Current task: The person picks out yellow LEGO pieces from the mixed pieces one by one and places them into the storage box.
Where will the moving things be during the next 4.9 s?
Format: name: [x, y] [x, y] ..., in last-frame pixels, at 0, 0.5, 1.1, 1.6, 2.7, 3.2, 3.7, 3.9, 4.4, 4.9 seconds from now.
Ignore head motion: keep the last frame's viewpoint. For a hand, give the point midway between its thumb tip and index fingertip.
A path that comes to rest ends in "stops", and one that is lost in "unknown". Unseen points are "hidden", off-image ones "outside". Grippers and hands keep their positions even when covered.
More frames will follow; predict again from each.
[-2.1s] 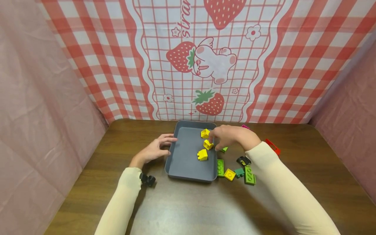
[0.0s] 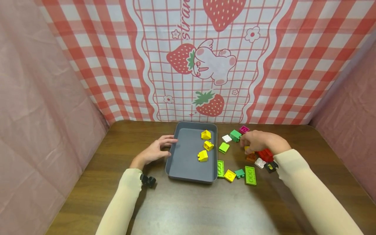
flat yellow square LEGO piece: [247, 149] [247, 149] [245, 149] [245, 149] [242, 149] [243, 146] [243, 140] [242, 140] [238, 141] [232, 140]
right hand: [246, 150] [244, 151] [245, 152] [248, 152] [247, 152] [247, 149] [247, 144] [246, 144] [242, 145] [235, 145]

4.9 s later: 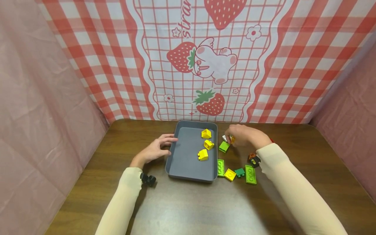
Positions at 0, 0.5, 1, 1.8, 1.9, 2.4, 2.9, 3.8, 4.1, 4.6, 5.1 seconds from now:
flat yellow square LEGO piece: [232, 139] [227, 138] [222, 138] [211, 137] [209, 138] [200, 140] [195, 142] [193, 151] [193, 153] stops
right hand: [235, 144] [230, 143] [226, 143] [214, 144] [212, 144] [204, 146] [199, 147] [197, 155] [196, 157] stops

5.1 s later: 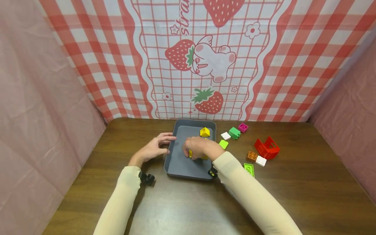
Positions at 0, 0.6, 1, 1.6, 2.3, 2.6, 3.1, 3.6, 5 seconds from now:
right hand: [194, 157] [192, 157] [191, 158] [191, 154] [195, 151] [197, 155] [202, 164] [209, 165] [228, 164]

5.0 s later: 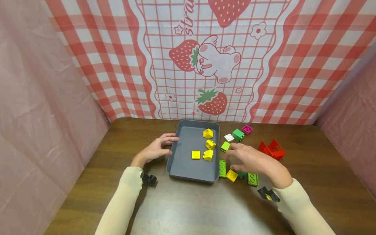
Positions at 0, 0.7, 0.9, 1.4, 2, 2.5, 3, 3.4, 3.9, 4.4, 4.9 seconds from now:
flat yellow square LEGO piece: [232, 176] [232, 176] [230, 175] [231, 175] [230, 174] [231, 173] [232, 171] [235, 164] [235, 163] [235, 156] [233, 147]
right hand: [231, 166] [232, 174] [232, 176] [232, 178] [232, 179] [232, 178] [234, 177] [234, 171] [234, 169] [233, 163] [230, 154]

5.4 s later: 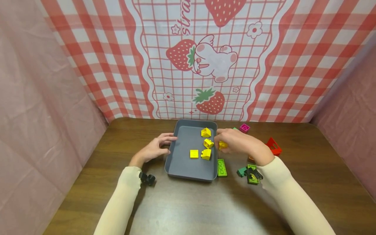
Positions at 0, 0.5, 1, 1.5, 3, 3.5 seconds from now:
flat yellow square LEGO piece: [223, 145] [214, 140] [207, 134] [201, 128] [195, 142] [194, 143]
right hand: [222, 151] [214, 146] [208, 141] [201, 134] [196, 146] [196, 147]

